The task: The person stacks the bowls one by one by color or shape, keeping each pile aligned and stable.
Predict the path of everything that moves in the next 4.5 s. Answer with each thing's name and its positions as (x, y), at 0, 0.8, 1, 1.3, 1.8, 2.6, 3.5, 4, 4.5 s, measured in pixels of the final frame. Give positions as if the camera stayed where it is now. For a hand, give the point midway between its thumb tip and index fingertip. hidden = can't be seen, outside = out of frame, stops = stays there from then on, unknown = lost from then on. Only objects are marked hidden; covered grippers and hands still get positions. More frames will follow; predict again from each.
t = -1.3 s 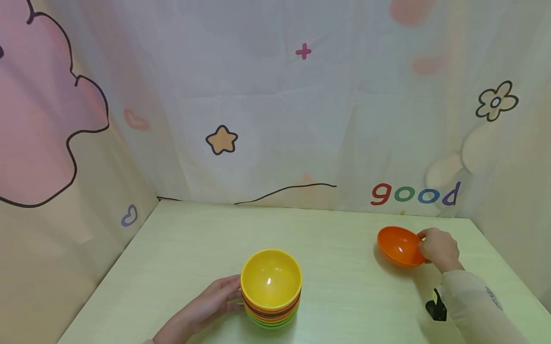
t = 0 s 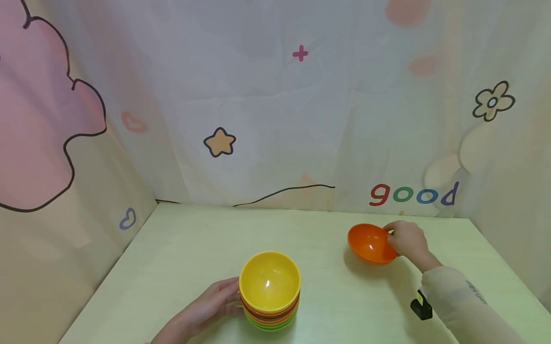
orange plastic bowl: (373, 244) (352, 245) (349, 244) (347, 242) (334, 242) (317, 237) (296, 244) (282, 256) (274, 269)
right hand: (382, 232) (360, 229) (357, 228) (353, 225) (340, 220) (324, 215) (304, 218) (292, 228) (284, 238)

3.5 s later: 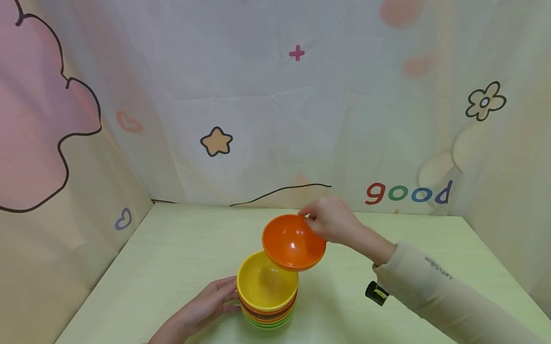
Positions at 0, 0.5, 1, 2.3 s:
orange plastic bowl: (294, 243) (279, 254) (271, 268) (268, 275)
right hand: (301, 217) (289, 226) (281, 236) (278, 242)

